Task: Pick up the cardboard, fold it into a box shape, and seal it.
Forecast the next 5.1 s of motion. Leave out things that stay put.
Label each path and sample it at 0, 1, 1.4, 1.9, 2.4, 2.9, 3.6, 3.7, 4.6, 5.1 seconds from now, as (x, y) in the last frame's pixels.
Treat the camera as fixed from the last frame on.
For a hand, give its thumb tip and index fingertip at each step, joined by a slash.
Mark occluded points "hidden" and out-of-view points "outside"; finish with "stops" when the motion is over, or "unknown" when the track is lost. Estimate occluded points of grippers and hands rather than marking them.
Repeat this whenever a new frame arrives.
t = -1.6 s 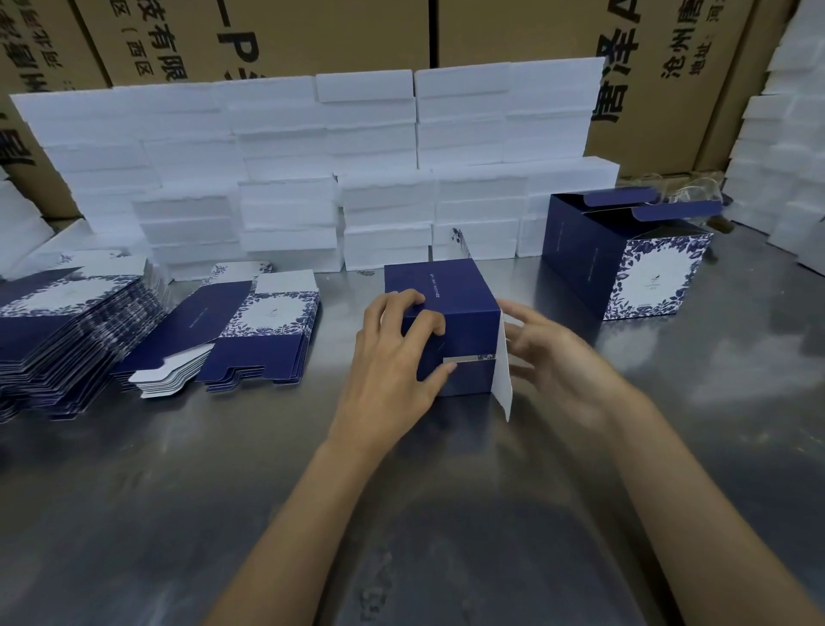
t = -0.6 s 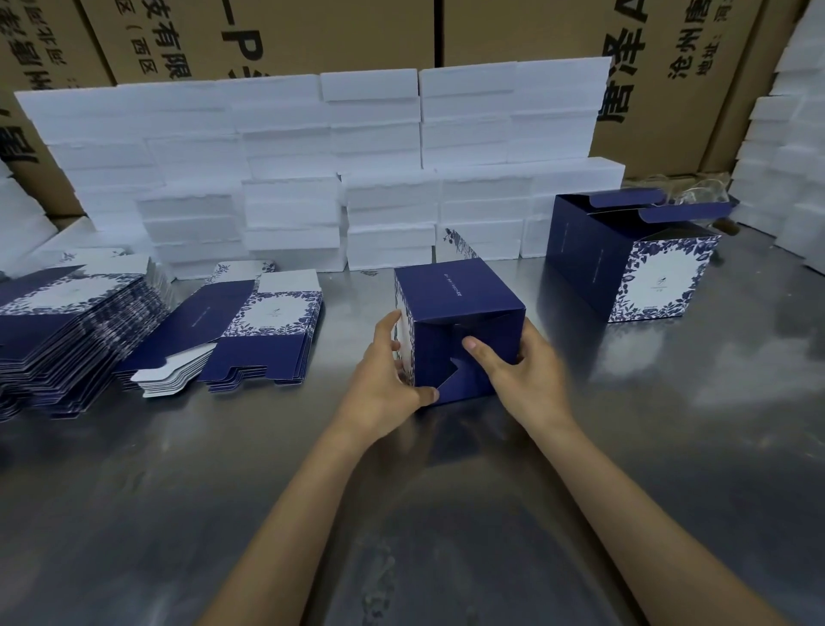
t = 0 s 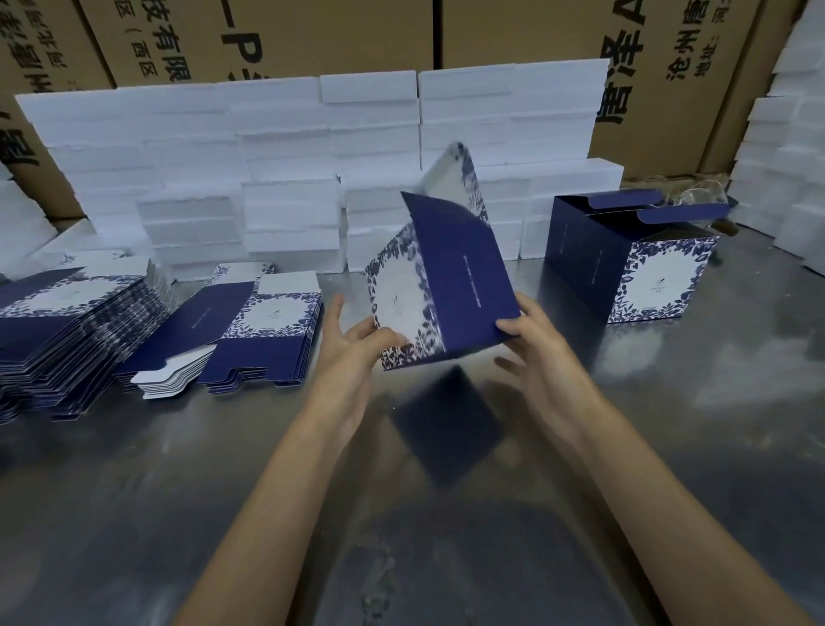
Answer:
navy floral cardboard box: (442, 284) (461, 349) (462, 351) (460, 352) (460, 349) (462, 359) (467, 364) (467, 362) (467, 371) (468, 372)
left hand: (408, 344)/(351, 292) (418, 306)/(407, 331) (416, 293)/(394, 315) (401, 284)/(403, 303) (417, 263)/(418, 273) (422, 313)/(428, 286) (428, 322)/(430, 290) (427, 322)/(429, 290) (401, 298)/(429, 287) (428, 278)/(441, 284)
right hand: (493, 326)/(487, 296) (483, 326)/(502, 261) (486, 328)/(496, 265) (494, 324)/(499, 268) (510, 281)/(516, 248) (507, 315)/(547, 334) (505, 291)/(541, 309) (499, 285)/(541, 301) (522, 290)/(495, 287) (475, 280)/(464, 297)

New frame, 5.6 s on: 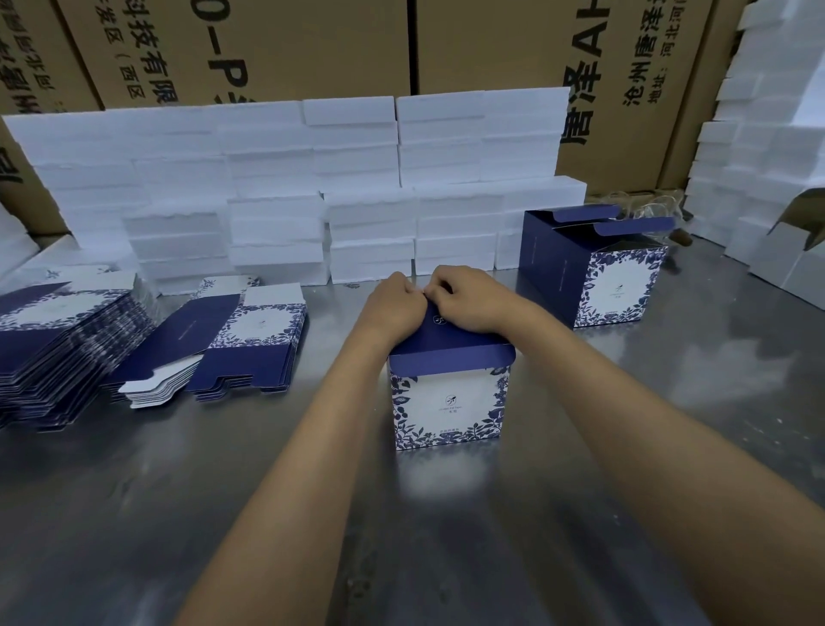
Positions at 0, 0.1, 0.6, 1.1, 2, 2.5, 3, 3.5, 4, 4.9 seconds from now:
navy floral cardboard box: (447, 374) (448, 374) (447, 371) (448, 371) (446, 368) (445, 367) (446, 367) (547, 340) (647, 315) (656, 307)
left hand: (406, 290)/(417, 292) (404, 291)/(416, 293) (406, 284)/(409, 293) (393, 287)/(398, 295) (442, 317)/(430, 334) (443, 358)/(440, 344) (405, 362)/(413, 344) (539, 339)/(547, 314) (661, 301)/(664, 284) (529, 340)/(532, 318)
right hand: (430, 289)/(432, 301) (431, 286)/(434, 300) (448, 283)/(452, 297) (457, 280)/(458, 294) (461, 311)/(461, 320) (449, 361)/(447, 342) (462, 365)/(452, 339) (553, 354)/(574, 321) (640, 323)/(710, 278) (531, 381)/(534, 320)

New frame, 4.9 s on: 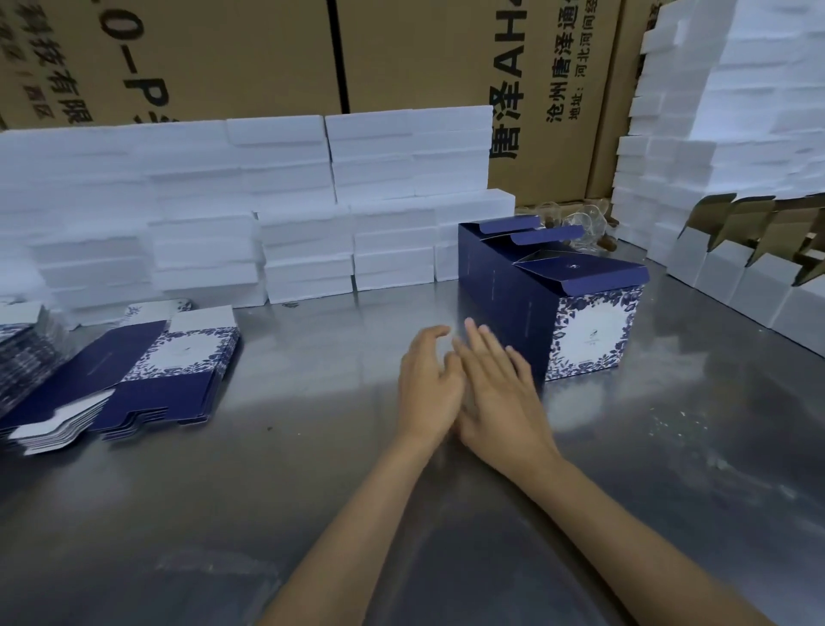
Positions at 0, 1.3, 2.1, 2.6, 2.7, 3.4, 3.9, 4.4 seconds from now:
navy floral cardboard box: (139, 359) (129, 340) (265, 329) (335, 337) (334, 337) (309, 352) (343, 349) (349, 349)
left hand: (450, 352)/(454, 330) (123, 376)/(108, 335) (225, 358)/(223, 335) (238, 361)/(262, 358) (244, 358)/(261, 363) unknown
right hand: (454, 393)/(456, 332) (205, 371)/(208, 366) (328, 347)/(319, 334) (409, 381)/(390, 361) (411, 382)/(400, 364) (388, 388)/(364, 357) (400, 322)/(383, 342) (403, 360)/(392, 339)

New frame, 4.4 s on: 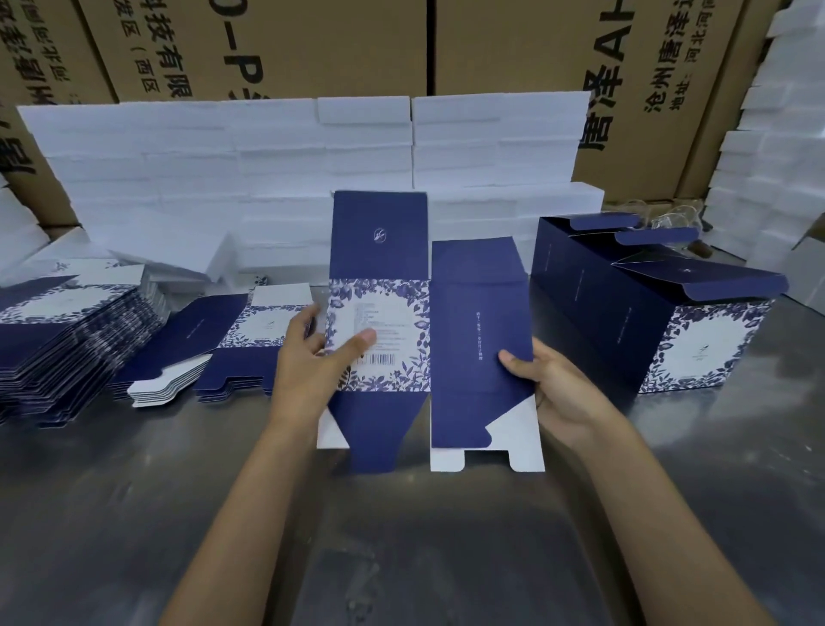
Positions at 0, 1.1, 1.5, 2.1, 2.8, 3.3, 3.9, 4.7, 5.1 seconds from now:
navy floral cardboard box: (431, 338) (431, 381) (439, 364) (440, 342) (444, 341) (435, 340) (421, 346) stops
left hand: (375, 332)/(335, 301) (331, 311)/(359, 333) (355, 312)/(379, 336) (366, 318)/(387, 343) (421, 379)/(404, 308) (423, 369)/(417, 302) (409, 352)/(399, 315) (398, 359)/(402, 323) (397, 361)/(399, 325)
right hand: (494, 356)/(481, 332) (492, 352)/(474, 353) (510, 325)/(491, 324) (507, 330)/(491, 326) (505, 334)/(491, 333) (500, 339)/(470, 340) (432, 368)/(463, 334) (454, 407)/(480, 421) (451, 410)/(485, 420)

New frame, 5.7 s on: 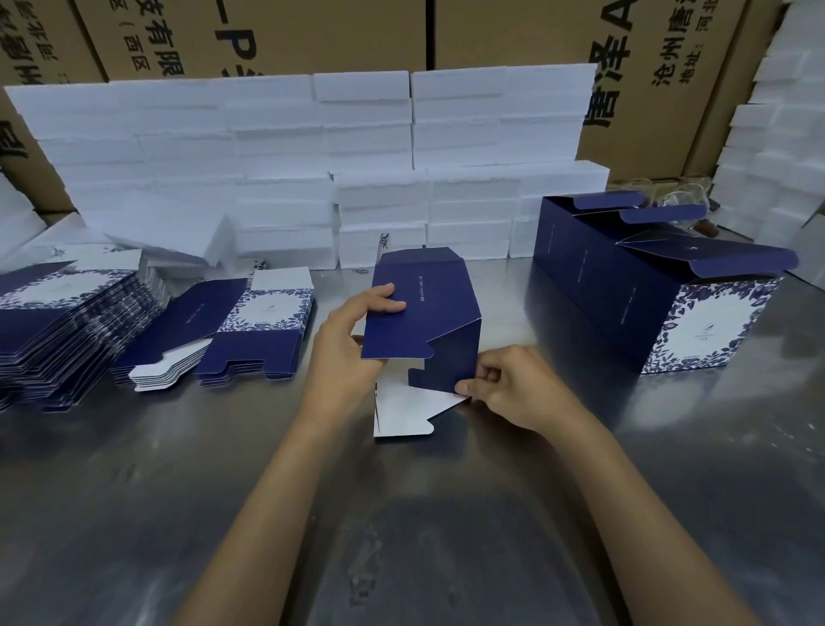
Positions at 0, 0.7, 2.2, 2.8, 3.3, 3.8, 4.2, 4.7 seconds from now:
navy floral cardboard box: (421, 330) (426, 331) (441, 338) (443, 337) (435, 314) (446, 308) (433, 320) (435, 322)
left hand: (399, 342)/(401, 309) (403, 342)/(404, 305) (434, 328)/(435, 311) (426, 325)/(434, 309) (385, 310)/(385, 277) (441, 370)/(438, 379) (338, 325)/(344, 339) (427, 331)/(419, 297)
right hand: (457, 386)/(483, 398) (453, 365)/(491, 380) (444, 328)/(446, 307) (458, 323)/(452, 307) (506, 289)/(499, 298) (479, 308)/(483, 277) (453, 334)/(455, 295) (476, 367)/(451, 297)

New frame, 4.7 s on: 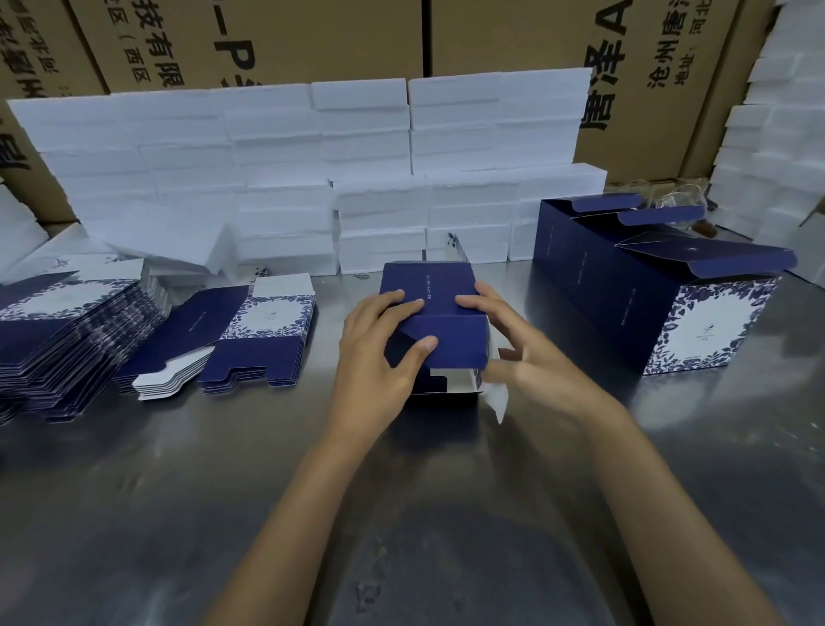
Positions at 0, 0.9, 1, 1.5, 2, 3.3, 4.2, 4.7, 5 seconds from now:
navy floral cardboard box: (436, 327) (442, 338) (444, 338) (444, 337) (448, 334) (446, 328) (457, 309) (450, 339) (456, 348)
left hand: (428, 336)/(419, 302) (436, 328)/(437, 312) (439, 329)/(440, 312) (422, 329)/(433, 309) (467, 397)/(446, 353) (430, 376)/(399, 291) (413, 309)/(382, 272) (374, 297)/(399, 288) (415, 312)/(404, 308)
right hand: (478, 371)/(452, 302) (453, 337)/(451, 317) (453, 336)/(452, 318) (461, 335)/(456, 314) (465, 332)/(461, 309) (455, 339)/(481, 312) (491, 305)/(481, 307) (503, 298)/(493, 283) (463, 323)/(488, 281)

